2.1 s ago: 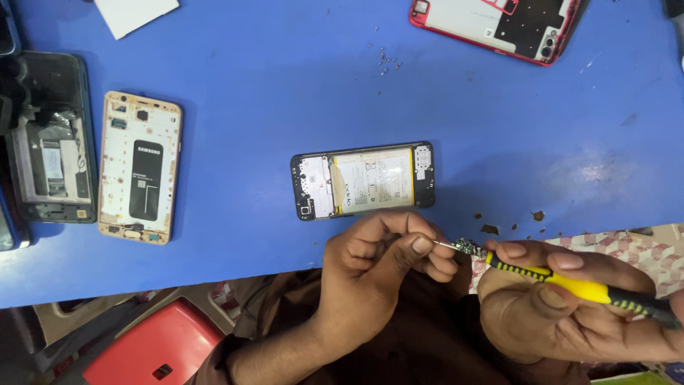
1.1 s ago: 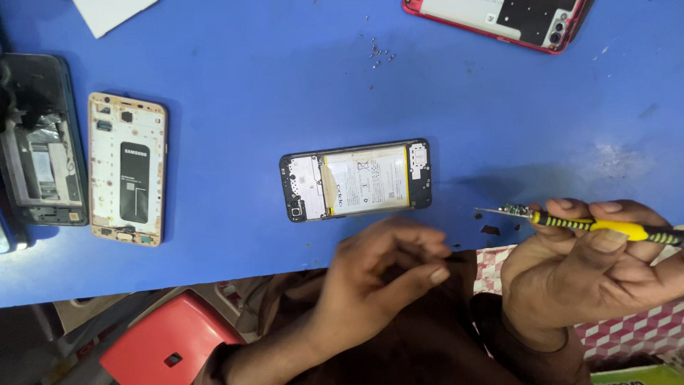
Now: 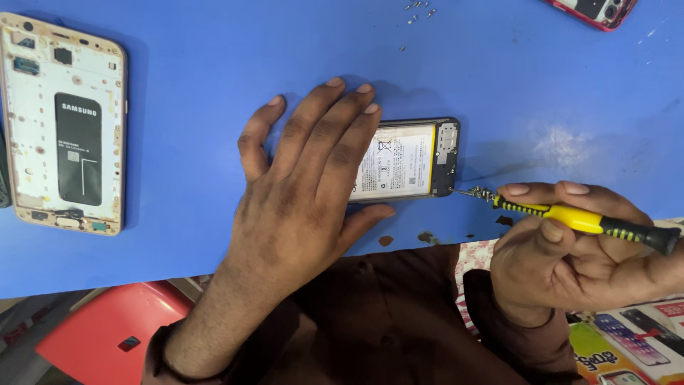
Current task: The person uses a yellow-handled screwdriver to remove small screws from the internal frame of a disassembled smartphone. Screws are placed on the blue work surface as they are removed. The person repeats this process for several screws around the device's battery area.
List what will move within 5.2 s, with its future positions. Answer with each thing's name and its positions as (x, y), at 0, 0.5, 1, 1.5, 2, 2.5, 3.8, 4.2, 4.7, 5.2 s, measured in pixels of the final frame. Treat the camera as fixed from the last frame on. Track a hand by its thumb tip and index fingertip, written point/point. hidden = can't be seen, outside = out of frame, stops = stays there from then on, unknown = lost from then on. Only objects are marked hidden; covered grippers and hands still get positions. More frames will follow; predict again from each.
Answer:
yellow and black screwdriver: (569, 217) (564, 217) (563, 223) (552, 221) (544, 220) (532, 208) (541, 191) (548, 188) (535, 200) (548, 195)
tiny metal screw: (456, 190) (451, 187) (452, 190) (447, 190) (444, 190) (441, 188) hidden hidden hidden hidden
right hand: (566, 224)/outside (566, 222)/(675, 215) (561, 223)/(661, 213) (553, 217)/outside (547, 215)/outside (523, 210)/(624, 205) (520, 191)/(634, 160) (512, 183)/(654, 148) (508, 208)/(591, 176) (491, 194)/(658, 163)

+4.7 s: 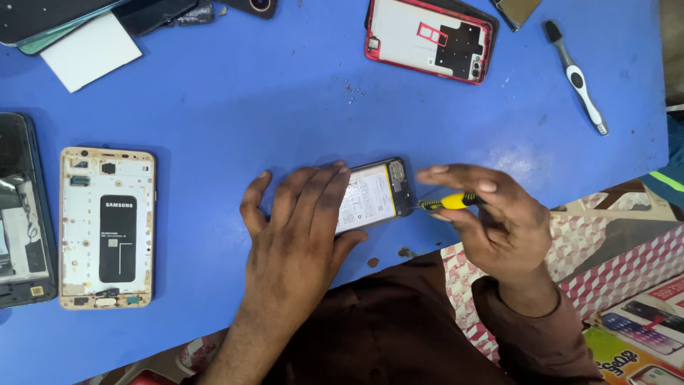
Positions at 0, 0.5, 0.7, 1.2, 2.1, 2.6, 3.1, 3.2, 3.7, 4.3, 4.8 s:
right hand: (443, 213)/(469, 178) (430, 206)/(495, 163) (436, 215)/(481, 173) (440, 199)/(483, 160) (437, 219)/(468, 193) (445, 210)/(480, 182) (443, 215)/(489, 176) (459, 212)/(479, 177) (443, 216)/(487, 180) (452, 203)/(470, 168) (458, 203)/(487, 179)

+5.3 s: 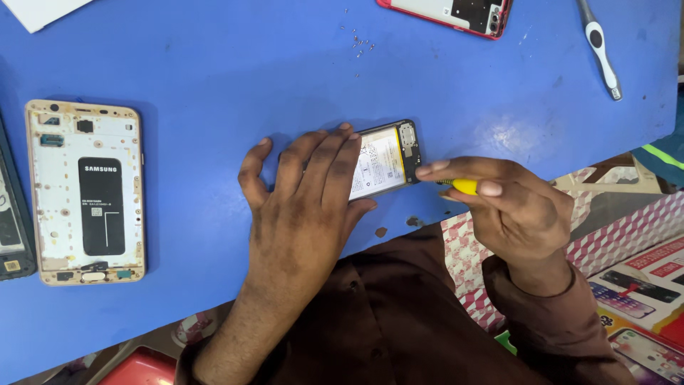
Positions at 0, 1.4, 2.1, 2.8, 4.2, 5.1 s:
yellow and black screwdriver: (462, 186) (465, 190) (485, 185) (479, 182) (482, 181) (487, 178)
right hand: (462, 176)/(469, 165) (464, 190)/(481, 174) (455, 188)/(525, 153) (494, 175)/(506, 163) (480, 182)/(508, 165) (469, 181)/(533, 147)

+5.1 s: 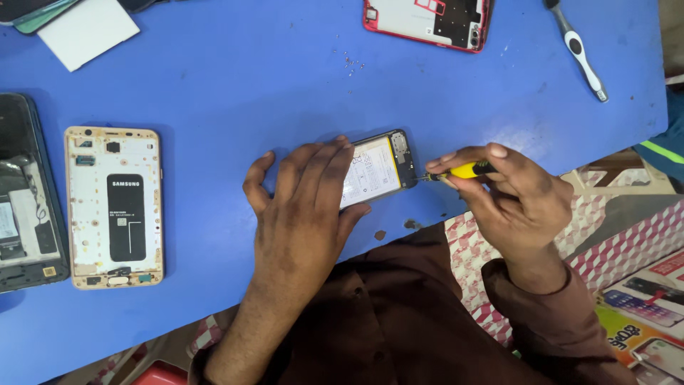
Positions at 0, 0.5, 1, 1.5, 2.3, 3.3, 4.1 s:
yellow and black screwdriver: (462, 171) (454, 176) (456, 186) (456, 171) (454, 182) (552, 113) (538, 101)
left hand: (366, 211)/(343, 149) (361, 212)/(340, 154) (359, 208)/(338, 149) (361, 208)/(339, 151) (363, 207)/(340, 150) (365, 165)/(358, 117) (388, 44)/(388, 55)
right hand: (450, 177)/(494, 138) (458, 179)/(487, 146) (454, 181)/(488, 161) (454, 173)/(493, 145) (449, 177)/(484, 156) (559, 102)/(616, 81) (540, 94)/(585, 72)

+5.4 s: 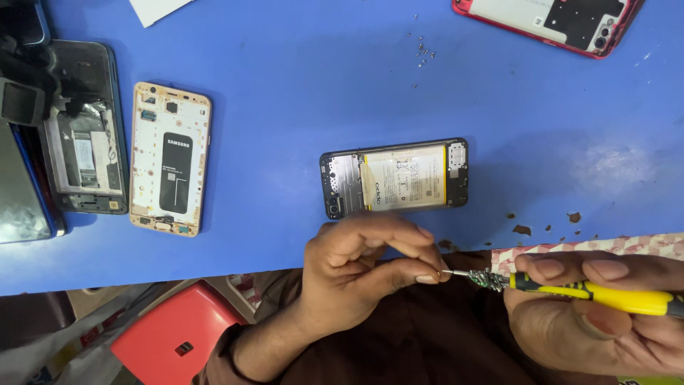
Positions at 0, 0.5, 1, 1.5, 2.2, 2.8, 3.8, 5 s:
yellow and black screwdriver: (604, 296) (595, 294) (597, 295) (591, 297) (576, 291) (595, 228) (558, 229) (560, 224)
tiny metal screw: (444, 272) (438, 279) (442, 285) (440, 274) (448, 257) (468, 212) (454, 191) (460, 186)
left hand: (423, 269)/(422, 235) (417, 267)/(411, 234) (420, 270)/(413, 236) (421, 263)/(409, 232) (436, 258)/(421, 233) (492, 233)/(492, 187) (366, 240)/(346, 149) unknown
right hand: (632, 309)/(600, 263) (615, 301)/(589, 267) (612, 305)/(595, 262) (599, 309)/(586, 261) (572, 290)/(611, 262) (605, 214)/outside (563, 231)/(617, 212) (556, 224)/(679, 263)

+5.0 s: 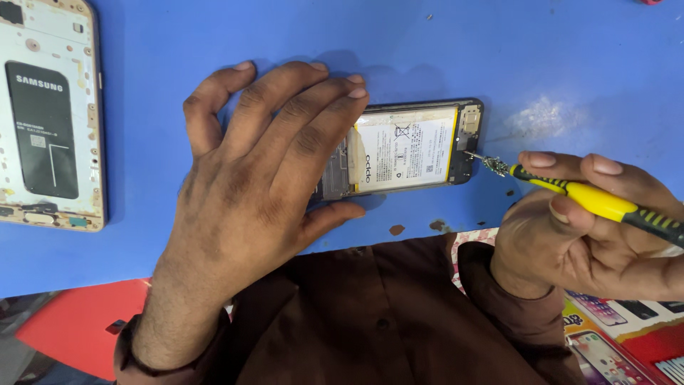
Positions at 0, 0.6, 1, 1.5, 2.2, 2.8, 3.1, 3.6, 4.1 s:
yellow and black screwdriver: (588, 197) (585, 200) (577, 199) (558, 192) (554, 181) (555, 188) (580, 168) (563, 178) (541, 183)
tiny metal screw: (466, 152) (467, 153) (464, 153) (454, 159) (452, 146) hidden hidden hidden hidden
right hand: (587, 198)/outside (587, 199)/outside (562, 184)/outside (524, 175)/outside (512, 181)/outside (497, 190)/(669, 190) (540, 168)/outside (494, 198)/outside (533, 167)/(661, 184)

